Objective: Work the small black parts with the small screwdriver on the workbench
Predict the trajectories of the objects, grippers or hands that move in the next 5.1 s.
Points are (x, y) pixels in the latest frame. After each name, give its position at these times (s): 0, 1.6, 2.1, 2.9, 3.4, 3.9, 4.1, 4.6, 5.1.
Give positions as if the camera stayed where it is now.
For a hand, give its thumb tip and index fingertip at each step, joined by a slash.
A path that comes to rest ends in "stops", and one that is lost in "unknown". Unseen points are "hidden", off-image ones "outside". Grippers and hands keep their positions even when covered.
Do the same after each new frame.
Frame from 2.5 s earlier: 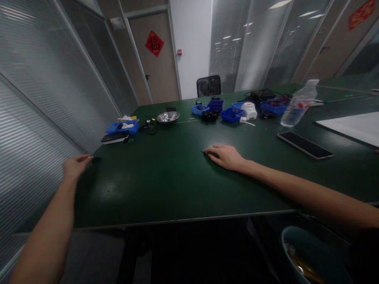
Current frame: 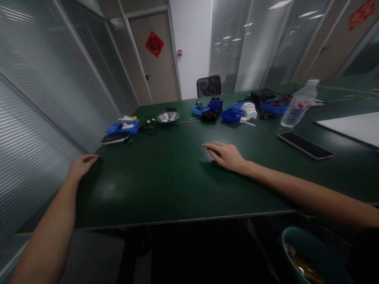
small screwdriver: (205, 146) (204, 148) (204, 153) (202, 156) (201, 161) (200, 167) (200, 169) stops
right hand: (210, 152)/(203, 145) (210, 154)/(202, 147) (209, 155)/(203, 151) (207, 158)/(200, 154) (207, 164)/(199, 161) (209, 170)/(199, 167) (209, 173)/(198, 169) stops

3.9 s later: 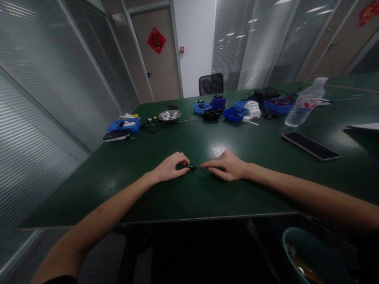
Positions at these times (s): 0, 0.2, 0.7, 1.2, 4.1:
small black plastic part: (189, 167) (189, 168) (192, 170) (193, 171) (94, 160)
left hand: (189, 170)/(190, 168) (190, 170)/(190, 168) (191, 172)/(192, 171) (192, 174)/(191, 172) (181, 183)/(186, 172)

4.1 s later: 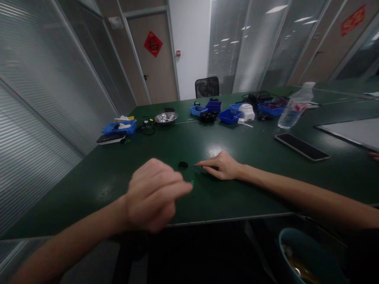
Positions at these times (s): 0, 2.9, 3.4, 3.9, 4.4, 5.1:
left hand: (176, 186)/(181, 174) (77, 167)/(75, 171) (79, 159)/(78, 161) (89, 158)/(87, 160) (91, 159)/(91, 159) (86, 155)/(85, 155)

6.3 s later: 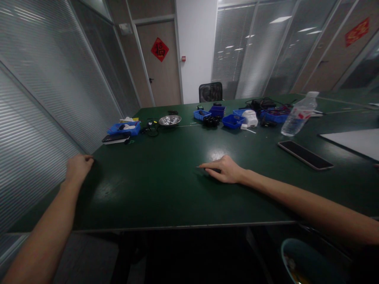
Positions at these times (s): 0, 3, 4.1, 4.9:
left hand: (92, 159)/(92, 159) (109, 155)/(106, 157) (193, 176)/(193, 172) (194, 176)/(192, 174)

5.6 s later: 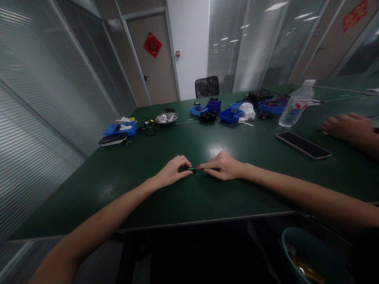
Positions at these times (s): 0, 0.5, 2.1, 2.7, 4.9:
left hand: (193, 173)/(191, 171) (193, 173)/(191, 170) (193, 173)/(191, 171) (193, 173)/(191, 171) (189, 203)/(200, 200)

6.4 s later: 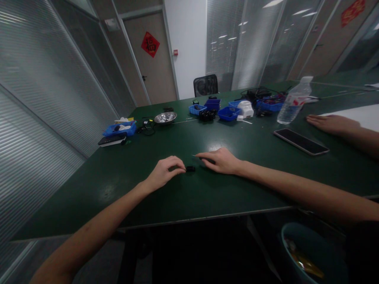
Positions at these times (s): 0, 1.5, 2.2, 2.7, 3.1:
left hand: (183, 171)/(185, 171) (94, 156)/(93, 158) (97, 159)/(95, 161) (94, 156)/(92, 157) (88, 157)/(87, 156)

